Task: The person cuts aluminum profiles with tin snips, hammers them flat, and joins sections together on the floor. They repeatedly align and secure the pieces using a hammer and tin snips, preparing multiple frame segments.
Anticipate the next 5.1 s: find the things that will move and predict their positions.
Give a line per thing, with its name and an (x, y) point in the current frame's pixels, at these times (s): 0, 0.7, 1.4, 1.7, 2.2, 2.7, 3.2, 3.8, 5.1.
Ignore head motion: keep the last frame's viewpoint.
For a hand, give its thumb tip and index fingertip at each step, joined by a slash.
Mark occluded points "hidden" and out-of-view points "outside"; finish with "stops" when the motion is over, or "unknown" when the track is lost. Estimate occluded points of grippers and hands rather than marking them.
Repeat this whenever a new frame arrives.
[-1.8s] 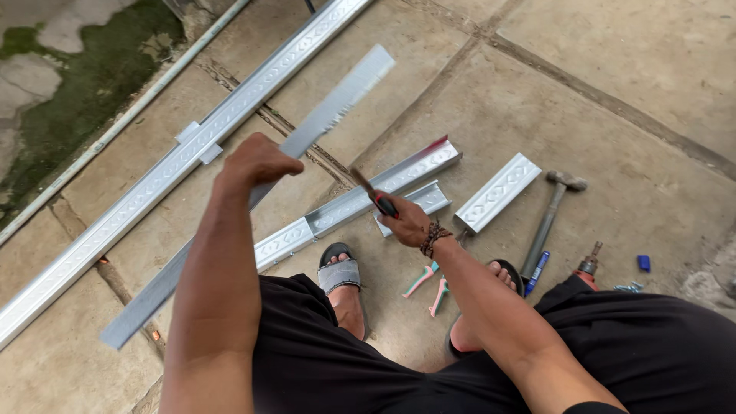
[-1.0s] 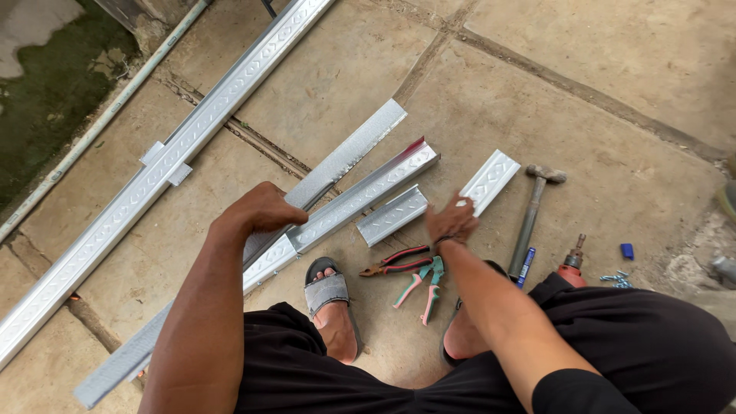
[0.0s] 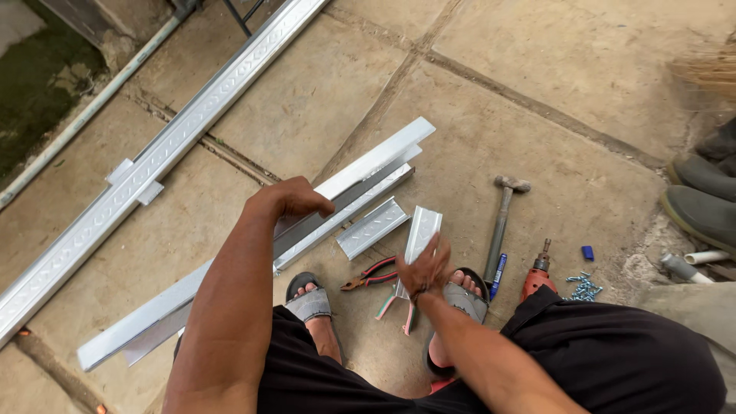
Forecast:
long aluminum channel with pink mark: (274, 236) (330, 153) (470, 150) (474, 151) (474, 152) (476, 150) (475, 148) stops
medium aluminum channel piece: (421, 241) (424, 266) stops
hammer: (501, 221) (501, 221) (501, 221) (498, 233) (491, 231) (481, 226) (485, 227) (481, 221) (495, 215)
left hand: (327, 214)/(311, 213) (394, 151)/(378, 98) (457, 224)/(443, 212) (467, 230)/(447, 212) (467, 230)/(452, 211) (468, 230)/(452, 211) (466, 229)/(450, 211) (464, 230)/(450, 213) (465, 227)/(456, 217)
right hand: (397, 250)/(441, 225) (457, 180)/(456, 183) (487, 210)/(494, 219) (486, 251)/(508, 243) (492, 240)/(492, 260) (485, 235)/(486, 255) (485, 242)/(484, 264) (482, 237)/(483, 258) (491, 225)/(488, 244)

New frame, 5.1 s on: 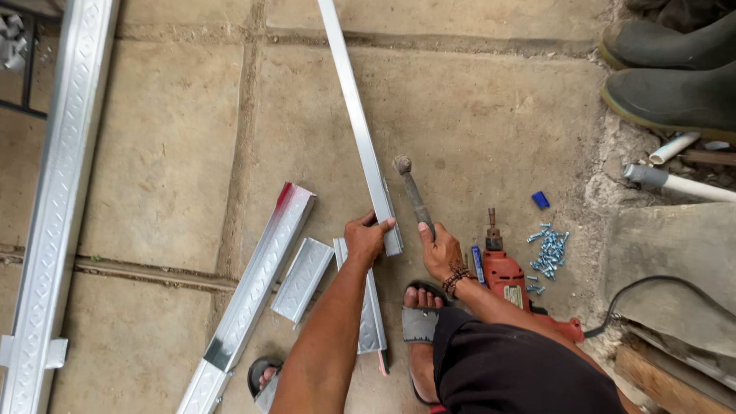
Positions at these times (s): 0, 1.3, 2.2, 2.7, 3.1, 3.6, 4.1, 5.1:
long aluminum channel with pink mark: (359, 124) (327, 143) (107, 303) (218, 362) outside (245, 412) (250, 412) (261, 392)
medium aluminum channel piece: (367, 299) (367, 299) (367, 299) (367, 299) (360, 288) (355, 291) (308, 313) (306, 320)
hammer: (415, 200) (451, 186) (445, 197) stops
left hand: (394, 220)/(382, 208) (353, 230)/(354, 237) (297, 309)/(274, 323) (244, 368)/(218, 325) (271, 404)/(237, 375) (273, 389)/(250, 361) (268, 388)/(255, 361) (279, 392)/(260, 363)
right hand: (414, 215)/(425, 230) (449, 211)/(466, 200) (248, 251)/(261, 241) (297, 266)/(279, 254) (394, 269)/(346, 274) (386, 301)/(341, 279) (334, 316)/(297, 309) (335, 325)/(293, 307)

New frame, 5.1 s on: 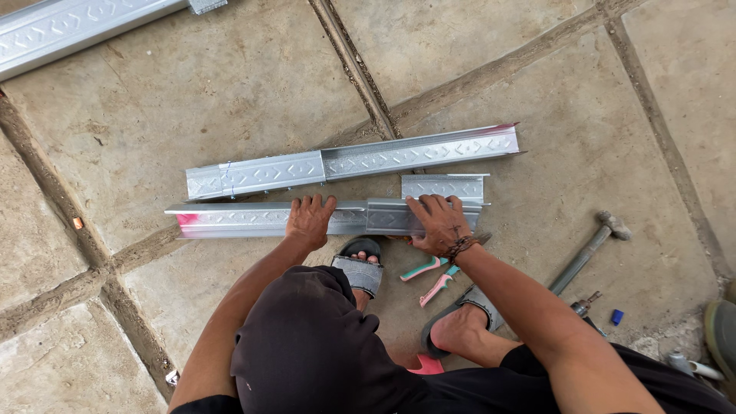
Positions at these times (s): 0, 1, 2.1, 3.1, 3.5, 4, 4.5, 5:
long aluminum channel with pink mark: (311, 219) (320, 219) (312, 230) (304, 232) (308, 234) (296, 232) (282, 232) (304, 224)
medium aluminum channel piece: (421, 217) (423, 220) (414, 219) (410, 210) (407, 213) (399, 215) (381, 203) (403, 204)
short aluminum channel piece: (444, 186) (444, 186) (444, 186) (444, 186) (444, 186) (444, 186) (455, 191) (520, 211)
left hand: (322, 233)/(332, 200) (317, 232)/(327, 200) (320, 247)/(329, 213) (371, 231)/(361, 206) (369, 229)/(360, 204) (361, 248)/(355, 203) (343, 241)/(330, 197) (361, 237)/(353, 192)
right hand: (415, 240)/(410, 197) (421, 243)/(407, 203) (404, 241)/(398, 200) (412, 232)/(406, 190) (416, 234)/(409, 192) (405, 242)/(401, 189) (461, 211)/(465, 181) (517, 240)/(540, 211)

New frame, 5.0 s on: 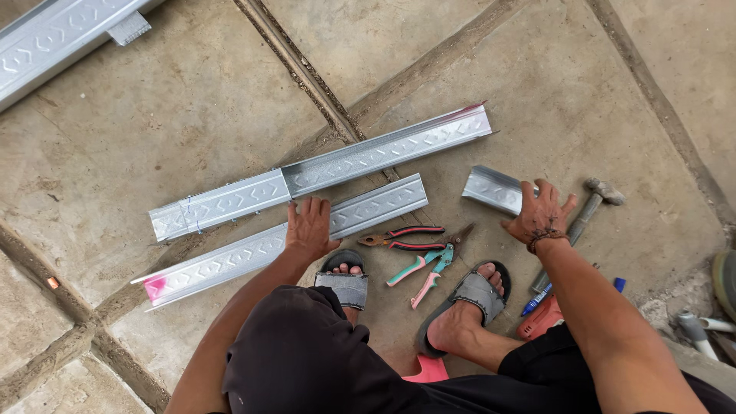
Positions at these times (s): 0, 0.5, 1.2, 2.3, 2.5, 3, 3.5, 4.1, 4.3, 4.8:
long aluminum channel with pink mark: (279, 243) (278, 241) (275, 258) (272, 264) (274, 263) (276, 263) (274, 263) (265, 254) (285, 242) (307, 264)
medium aluminum channel piece: (377, 206) (373, 209) (381, 221) (380, 220) (383, 219) (381, 218) (379, 220) (372, 212) (374, 187) (390, 175)
left hand: (342, 245)/(325, 200) (340, 243)/(325, 200) (355, 243)/(343, 223) (345, 242)/(342, 226) (344, 240)/(342, 225) (345, 241)/(342, 226) (349, 247)/(341, 226) (342, 241)/(340, 223) (342, 225)/(345, 208) (346, 218)/(368, 211)
right hand: (504, 220)/(524, 186) (388, 224)/(378, 182) (397, 238)/(395, 204) (396, 232)/(388, 205) (411, 229)/(401, 190) (414, 225)/(407, 189) (386, 234)/(380, 209) (391, 211)/(399, 173) (450, 178)/(458, 164) (389, 194)/(381, 161)

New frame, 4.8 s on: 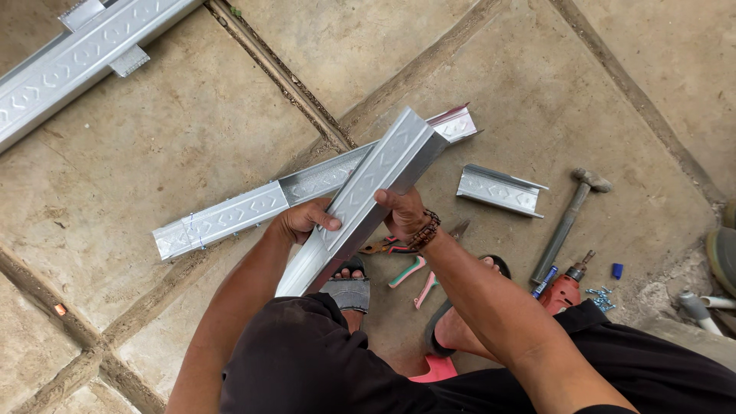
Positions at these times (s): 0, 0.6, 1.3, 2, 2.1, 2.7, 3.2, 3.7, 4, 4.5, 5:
long aluminum channel with pink mark: (308, 270) (352, 235) (314, 269) (292, 264) (290, 264) (271, 266) stops
medium aluminum channel piece: (382, 179) (403, 184) (393, 198) (377, 207) (373, 209) (354, 217) (355, 216) (358, 214) stops
short aluminum channel piece: (500, 190) (500, 190) (500, 190) (500, 190) (501, 192) (501, 181) (484, 179) (443, 204) (428, 187) stops
left hand: (343, 223)/(364, 217) (367, 242)/(353, 207) (361, 235)/(353, 213) (346, 240)/(341, 220) (340, 242)/(335, 223) (324, 246)/(318, 227) stops
right hand: (382, 196)/(372, 167) (393, 167)/(398, 181) (395, 184)/(399, 199) (431, 195)/(447, 164) (456, 191)/(477, 166) (493, 202)/(496, 166) (488, 191)/(483, 180) (431, 220)/(423, 194) (419, 206)/(413, 185) (400, 207)/(391, 172) (415, 213)/(395, 178)

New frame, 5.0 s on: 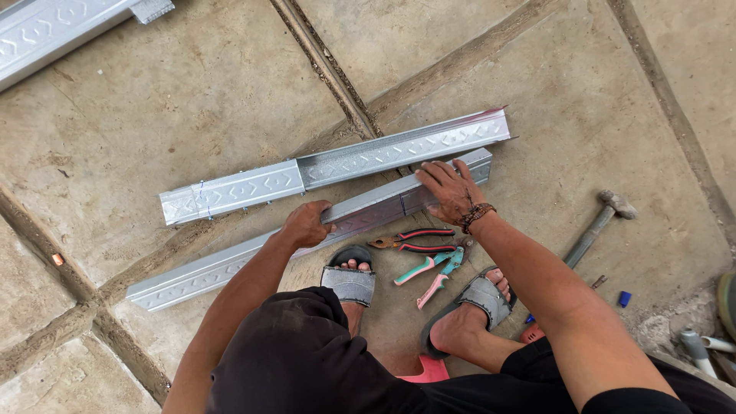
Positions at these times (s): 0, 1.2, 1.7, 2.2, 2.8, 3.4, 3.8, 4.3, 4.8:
long aluminum channel with pink mark: (276, 245) (280, 248) (283, 251) (287, 248) (285, 252) (287, 253) stops
short aluminum channel piece: (449, 181) (513, 198) (517, 209) stops
left hand: (339, 229)/(333, 208) (339, 235)/(339, 208) (345, 237)/(344, 208) (342, 238)/(339, 212) (341, 236)/(344, 210) (350, 246)/(343, 214) (349, 250)/(338, 207) (343, 253)/(325, 215) (345, 242)/(328, 218)
right hand: (430, 209)/(416, 170) (506, 208)/(501, 193) (499, 182)/(523, 161) unknown

